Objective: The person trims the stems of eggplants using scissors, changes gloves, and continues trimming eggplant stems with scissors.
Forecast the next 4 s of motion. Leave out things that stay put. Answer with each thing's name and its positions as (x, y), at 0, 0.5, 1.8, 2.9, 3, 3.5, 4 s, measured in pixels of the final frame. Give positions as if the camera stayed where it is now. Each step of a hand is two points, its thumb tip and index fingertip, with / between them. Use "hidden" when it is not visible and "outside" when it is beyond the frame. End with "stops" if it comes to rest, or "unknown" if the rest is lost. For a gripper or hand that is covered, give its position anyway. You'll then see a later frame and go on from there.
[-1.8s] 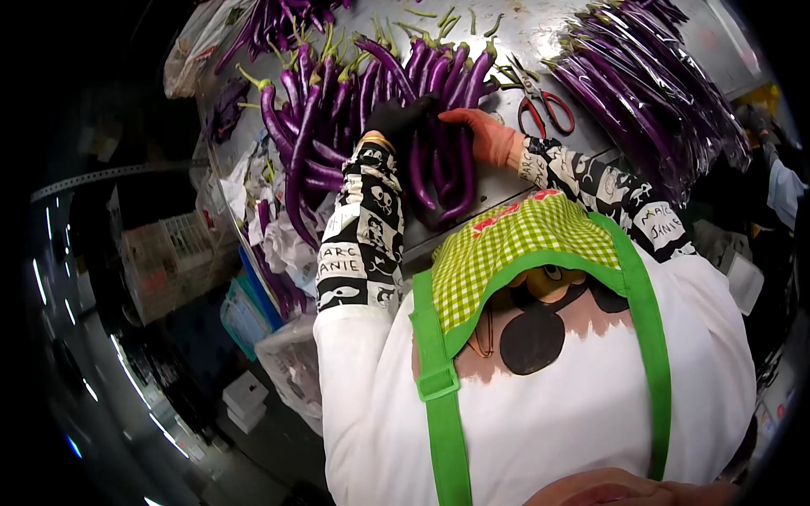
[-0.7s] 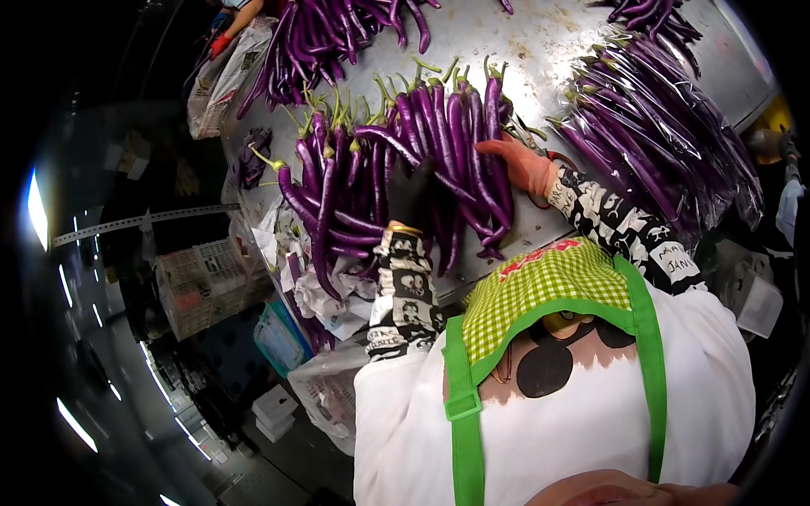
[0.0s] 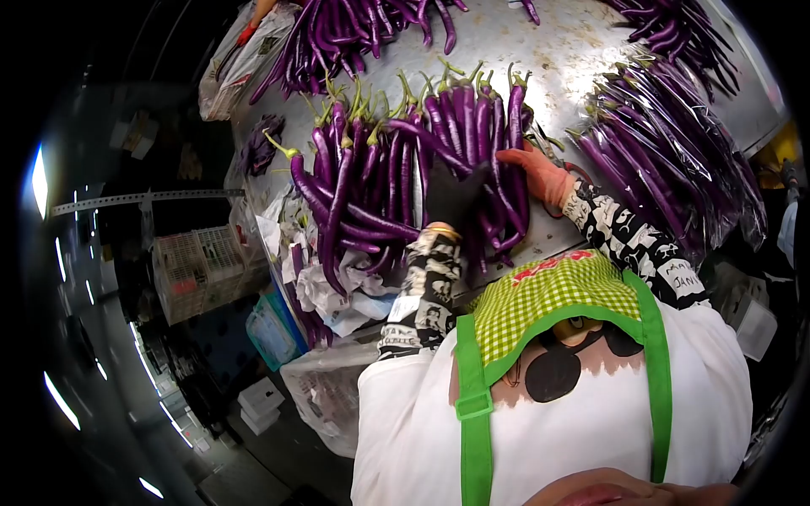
bunch of purple eggplants: (471, 158) (473, 156) (478, 163) (466, 100) (463, 84) outside outside
left hand: (484, 169)/(451, 159) (492, 174)/(444, 163) (453, 180)/(466, 172) (457, 152)/(472, 138) (460, 133)/(472, 122) (428, 9)/(438, 4) outside
right hand: (509, 166)/(494, 158) (499, 174)/(495, 149) (510, 162)/(497, 156) (498, 137)/(493, 91) (495, 114)/(491, 72) outside outside

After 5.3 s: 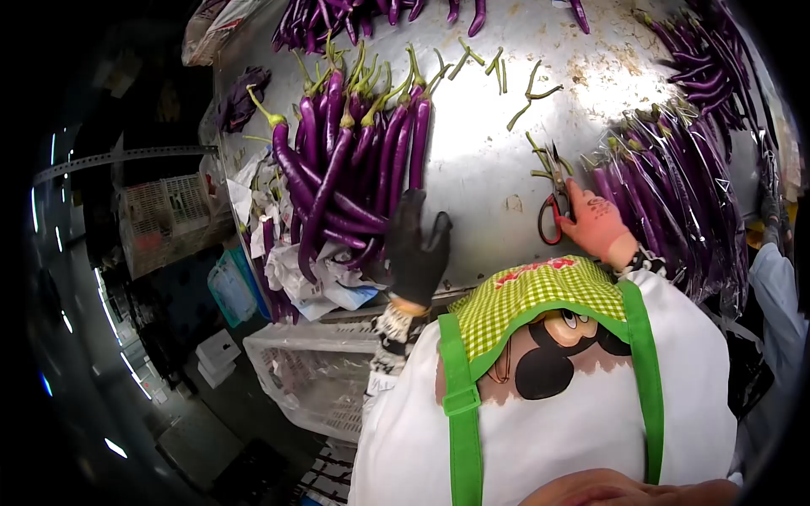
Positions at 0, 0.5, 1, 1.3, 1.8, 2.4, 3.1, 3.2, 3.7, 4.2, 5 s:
red-handled scissors: (558, 192) (567, 191) (557, 198) (550, 196) (545, 195) (549, 195) (541, 183) (541, 185) (553, 193) (554, 188) (542, 158)
long purple eggplant: (419, 152) (439, 159) (469, 210) (465, 213) (475, 225) (465, 243) stops
long purple eggplant: (325, 196) (325, 196) (325, 196) (325, 196) (325, 196) (336, 191) (449, 231) stops
pair of purple eggplants: (301, 177) (301, 177) (301, 177) (301, 177) (301, 177) (301, 177) (301, 177) (301, 177) (301, 177) (313, 171) (455, 207)
left hand: (440, 216)/(416, 190) (446, 194)/(407, 172) (459, 235)/(458, 208) (459, 238)/(455, 212) (474, 249)/(461, 220) (344, 213)/(318, 195) (444, 246)/(436, 227) (447, 246)/(439, 227) (371, 178)/(299, 185) (341, 173)/(302, 167) (434, 240)/(428, 175)
right hand: (563, 220)/(573, 177) (561, 223)/(562, 200) (553, 214)/(554, 227) (541, 211)/(548, 225) (535, 206)/(543, 220) (544, 216)/(553, 213) (547, 218)/(533, 203) (546, 219)/(534, 208) (552, 216)/(550, 211) (554, 221)/(546, 208) (545, 202)/(535, 162)

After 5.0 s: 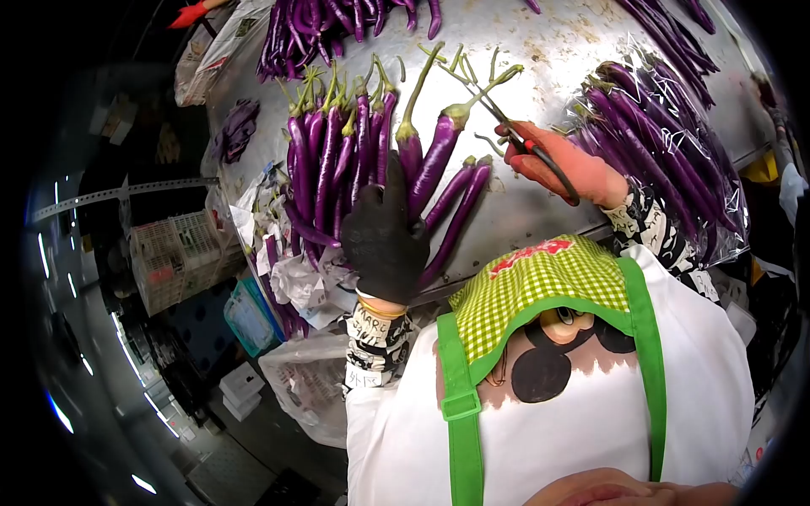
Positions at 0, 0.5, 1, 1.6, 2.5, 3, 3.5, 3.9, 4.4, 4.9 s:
red-handled scissors: (516, 137) (520, 159) (526, 161) (492, 161) (529, 164) (509, 147) (517, 152) (527, 150) (534, 161) (516, 135)
pair of purple eggplants: (420, 181) (446, 191) (446, 181) (454, 182) (451, 212) stops
long purple eggplant: hidden (359, 172) (359, 172) (359, 172) (361, 149) (410, 186) (419, 202) (421, 184) stops
pair of purple eggplants: hidden hidden hidden hidden (368, 158) (368, 158) (368, 158) (367, 161) (419, 153) (429, 155)
left hand: (411, 220)/(392, 156) (444, 227)/(427, 175) (443, 211)/(429, 179) (443, 212)/(437, 185) (373, 173)/(353, 152) (409, 208)/(412, 185) (417, 225)/(417, 196) (406, 187)/(376, 171) (425, 187)/(403, 173) (424, 190)/(420, 183)
right hand: (513, 167)/(499, 133) (519, 179)/(511, 161) (526, 175)/(525, 165) (499, 178)/(509, 182) (527, 184)/(518, 174) (509, 174)/(496, 151) (519, 164)/(511, 149) (527, 162)/(529, 152) (533, 171)/(532, 163) (519, 152)/(529, 158)

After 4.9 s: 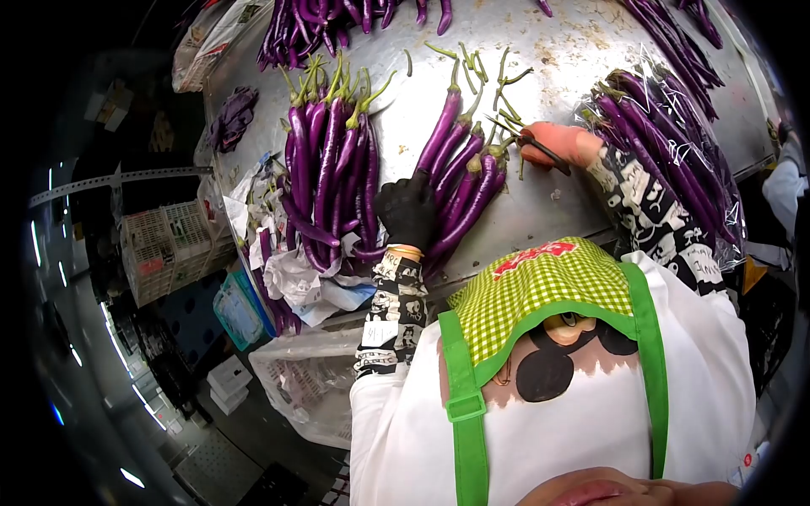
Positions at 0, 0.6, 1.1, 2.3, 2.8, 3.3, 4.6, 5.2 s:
red-handled scissors: (523, 137) (509, 125) (515, 108) (511, 117) (522, 137) (527, 138) (504, 134) (521, 125)
long purple eggplant: hidden (371, 182) (371, 182) (431, 175) (408, 206) (408, 206) hidden hidden
long purple eggplant: hidden hidden hidden hidden (271, 179) (282, 222) (403, 193) (406, 186)
long purple eggplant: hidden hidden hidden hidden hidden hidden (327, 168) (330, 145)
left hand: (427, 188)/(423, 180) (418, 176)/(401, 161) (416, 175)/(409, 161) (413, 209)/(417, 181) (304, 192)/(251, 219) (292, 242)/(289, 218) (395, 228)/(390, 193) (341, 175)/(313, 159)
right hand: (526, 154)/(535, 160) (515, 139)/(524, 143) (521, 128)/(529, 137) (523, 135)/(515, 128) (526, 143)/(528, 135) (528, 146)/(522, 128) (508, 156)/(496, 139) (525, 144)/(519, 127)

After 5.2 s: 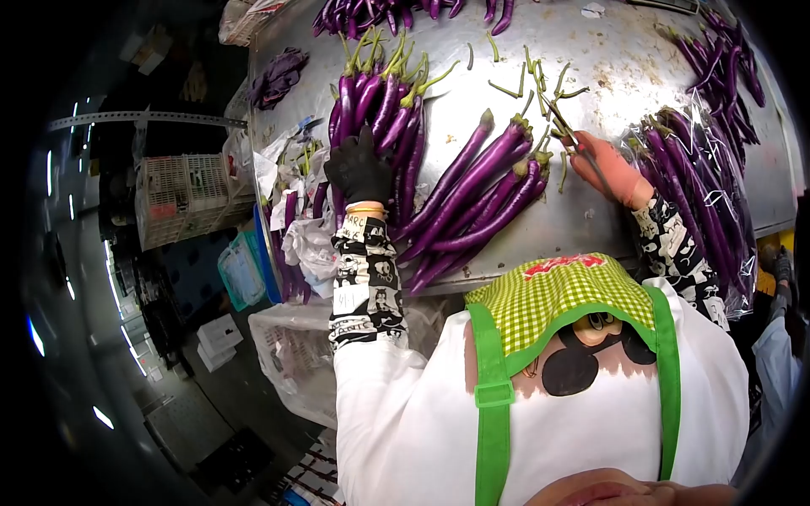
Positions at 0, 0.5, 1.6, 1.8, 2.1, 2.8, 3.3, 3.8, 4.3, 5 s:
red-handled scissors: (573, 140) (556, 138) (566, 151) (558, 147) (544, 134) (547, 143) (566, 146) (567, 160) stops
bunch of purple eggplants: hidden hidden hidden hidden hidden (486, 192) (484, 195) (482, 185) (484, 191) (486, 157)
long purple eggplant: (382, 120) (440, 141) (455, 174) (455, 174) hidden hidden hidden hidden hidden hidden
long purple eggplant: (396, 130) (396, 130) (395, 140) (437, 146) (458, 143) (479, 156) (465, 162) (455, 149) hidden hidden
left hand: (386, 152)/(362, 130) (421, 175)/(421, 153) (394, 162)/(379, 142) (418, 165)/(412, 142) (440, 170)/(439, 143) (466, 183)/(469, 160) (464, 180)/(460, 160) (469, 198)/(430, 147) (477, 198)/(469, 184) (468, 167)/(472, 145)
right hand: (575, 159)/(570, 142) (554, 163)/(542, 144) (566, 165)/(567, 156) (557, 174)/(544, 151) (545, 165)/(529, 140) (546, 165)/(533, 157) (559, 153)/(564, 146) (576, 186)/(590, 160) (504, 228)/(494, 218) (521, 160)/(510, 165)

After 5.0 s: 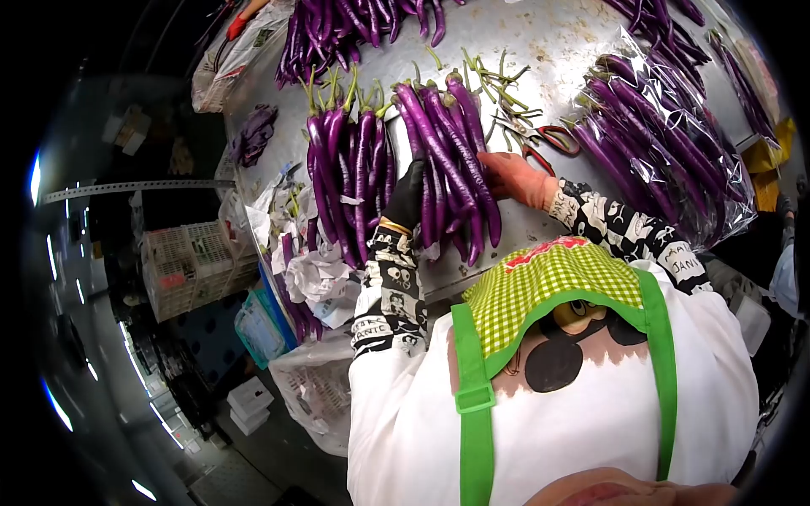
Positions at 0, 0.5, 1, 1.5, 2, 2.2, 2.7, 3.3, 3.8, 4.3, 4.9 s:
bunch of purple eggplants: (447, 162) (448, 157) (415, 47) outside outside outside stops
cut green eggplant stems: (496, 86) (496, 86) (496, 86) (496, 86) (496, 86) (496, 86) (496, 86) (496, 86) (456, 171) (451, 190) (451, 190)
left hand: (433, 176)/(433, 155) (437, 171)/(445, 166) (408, 58)/(414, 48) outside outside outside outside (368, 4)/(362, 2) outside (373, 9)/(373, 9) (432, 57)/(424, 59)
right hand: (479, 155)/(472, 164) (453, 169)/(447, 161) (413, 41)/(413, 34) outside outside (404, 19)/outside (427, 75)/(421, 64) (485, 54)/(495, 33) (434, 210)/(426, 195) (492, 183)/(486, 168) (536, 193)/(532, 164)

